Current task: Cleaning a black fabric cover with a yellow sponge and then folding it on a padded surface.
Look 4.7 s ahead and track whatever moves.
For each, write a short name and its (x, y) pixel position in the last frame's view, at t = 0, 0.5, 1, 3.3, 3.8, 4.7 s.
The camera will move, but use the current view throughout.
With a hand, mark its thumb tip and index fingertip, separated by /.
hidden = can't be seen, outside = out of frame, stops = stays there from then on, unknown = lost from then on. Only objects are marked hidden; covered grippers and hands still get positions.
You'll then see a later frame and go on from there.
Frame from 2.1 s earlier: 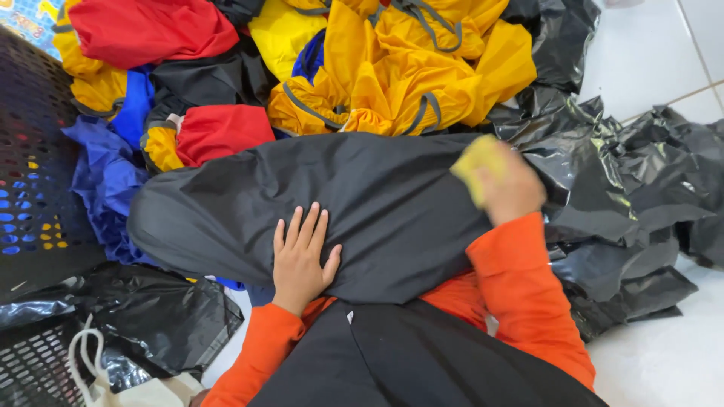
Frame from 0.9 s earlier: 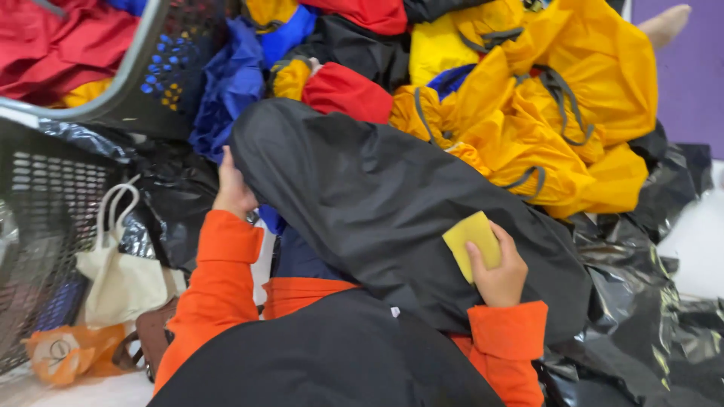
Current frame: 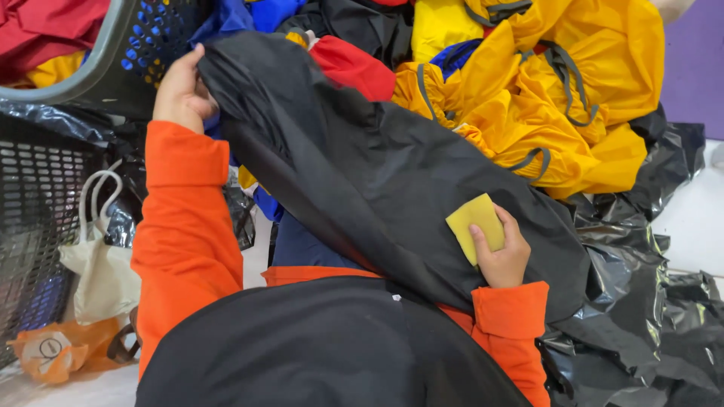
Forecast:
black fabric cover: (390, 187) (394, 192) (407, 205) (485, 177) (464, 151) (523, 201)
yellow sponge: (475, 227) (475, 226) (477, 246) (706, 247) (541, 266) hidden
left hand: (197, 46)/(208, 59) (229, 92)/(243, 95) (340, 168)/(342, 133) (320, 147)/(334, 126) (408, 200)/(412, 192) (363, 80)/(393, 99)
right hand: (475, 229)/(492, 208) (471, 226)/(493, 206) (472, 253)/(495, 231) outside (510, 282)/(529, 268) outside

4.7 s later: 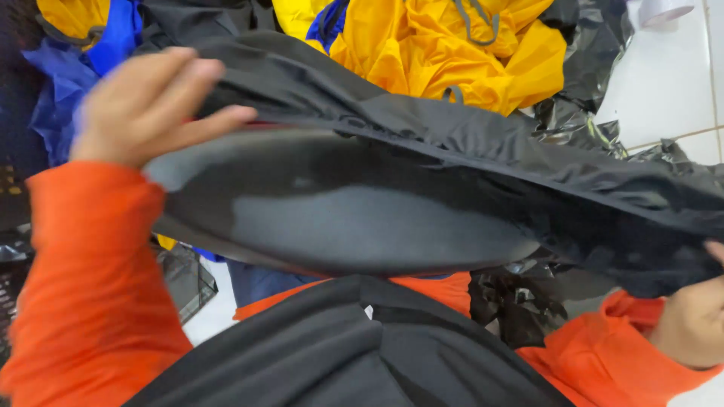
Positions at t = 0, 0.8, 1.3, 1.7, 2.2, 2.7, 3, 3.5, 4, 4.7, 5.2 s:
black fabric cover: (430, 141) (332, 186) (329, 187) (334, 181) (324, 185) (327, 183) (319, 161) (323, 186) (319, 187) (337, 195) (333, 194)
yellow sponge: hidden (675, 159) (628, 232) (461, 198) (539, 199) (566, 214) (646, 254) (578, 227) (580, 238) (507, 194) (428, 173)
left hand: (209, 80)/(245, 91) (19, 189)/(15, 176) (321, 245)/(328, 222) (329, 221)/(317, 184) (308, 207)/(302, 187) (299, 190)/(277, 175) (227, 220)/(241, 222) (247, 222)/(249, 208) (190, 226)/(189, 208) (367, 222)/(354, 143) (290, 203)/(247, 167)
right hand: (717, 281)/(698, 252) (633, 214)/(643, 186) (568, 233)/(578, 234) (445, 245)/(444, 218) (504, 240)/(515, 217) (520, 254)/(530, 217) (560, 235)/(598, 209) (556, 261)/(554, 247) (578, 265)/(570, 260) (469, 222)/(482, 192) (408, 186)/(437, 212)

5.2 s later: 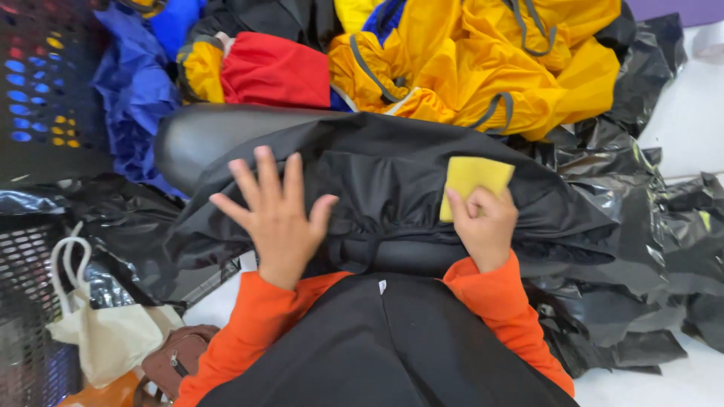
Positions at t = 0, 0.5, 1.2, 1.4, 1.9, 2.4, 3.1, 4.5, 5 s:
black fabric cover: (379, 192) (388, 189) (385, 196) (372, 198) (375, 194) (379, 179) (368, 192) (373, 206) (366, 198)
yellow sponge: (475, 184) (489, 191) (586, 186) (422, 187) (341, 181) (241, 171) (558, 177) (599, 248) (502, 246)
left hand: (337, 196)/(302, 155) (395, 215)/(374, 155) (405, 231)/(384, 154) (403, 234)/(382, 157) (353, 217)/(328, 193) (342, 214)/(327, 212) (342, 227)/(332, 216) (466, 274)/(486, 258) (460, 284)/(453, 282)
right hand: (452, 195)/(478, 224) (458, 201)/(479, 206) (557, 195)/(590, 167) (424, 202)/(428, 172) (346, 195)/(340, 167) (263, 168)/(259, 153) (546, 173)/(564, 148) (544, 279)/(643, 237) (472, 265)/(493, 238)

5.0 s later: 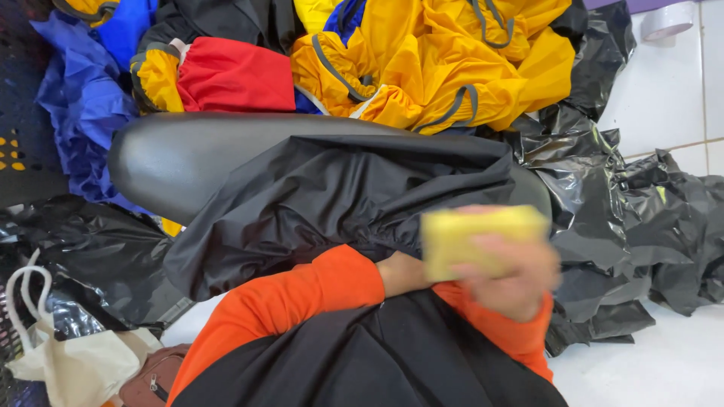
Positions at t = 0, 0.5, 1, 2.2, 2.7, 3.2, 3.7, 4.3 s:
black fabric cover: (345, 203) (363, 201) (377, 200) (372, 203) (388, 215) (409, 191) (402, 189) (398, 187)
yellow sponge: (481, 240) (442, 215) (447, 229) (541, 221) stops
left hand: (445, 281)/(439, 279) (485, 266)/(467, 267) (512, 149)/(522, 122) (230, 283)/(221, 253) (311, 291)/(276, 250) (429, 252)/(411, 199) (375, 227)/(379, 202) (368, 265)/(347, 231)
right hand: (453, 261)/(472, 233) (432, 237)/(446, 207) (434, 247)/(446, 210) (466, 236)/(496, 195) (370, 263)/(357, 231) (397, 295)/(391, 268) (412, 242)/(408, 222) (462, 226)/(440, 223)

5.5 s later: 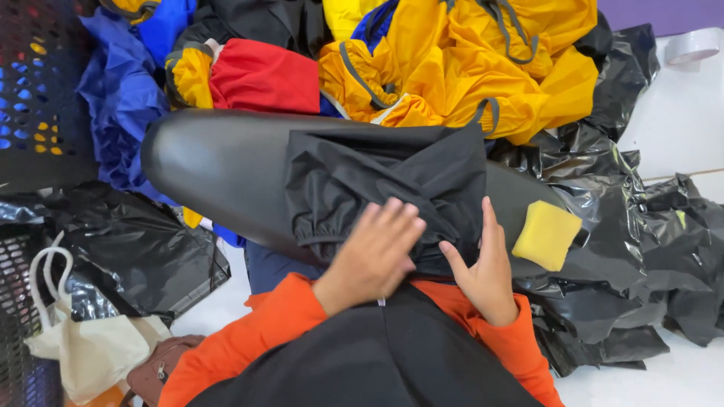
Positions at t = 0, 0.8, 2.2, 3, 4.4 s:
black fabric cover: (390, 192) (341, 188) (324, 169) (330, 169) (354, 209)
left hand: (413, 256)/(421, 212) (334, 261)/(334, 238) (349, 231)/(302, 183) (300, 203)/(264, 160) (341, 269)/(338, 249)
right hand: (445, 244)/(490, 198) (369, 235)/(375, 193) (316, 59)/(328, 38) (374, 160)/(395, 121) (389, 245)/(379, 248)

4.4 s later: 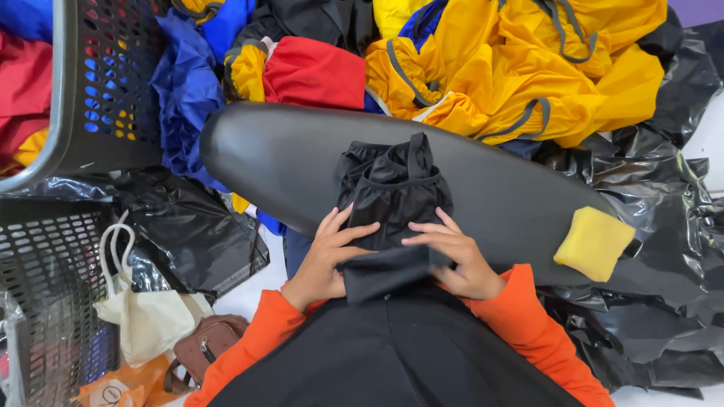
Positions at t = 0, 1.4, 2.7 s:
black fabric cover: (393, 215) (391, 200) (366, 195)
left hand: (377, 273)/(375, 253) (356, 163)/(341, 171) (301, 229)/(261, 208)
right hand: (426, 253)/(415, 255) (438, 189)/(431, 203) (382, 182)/(381, 163)

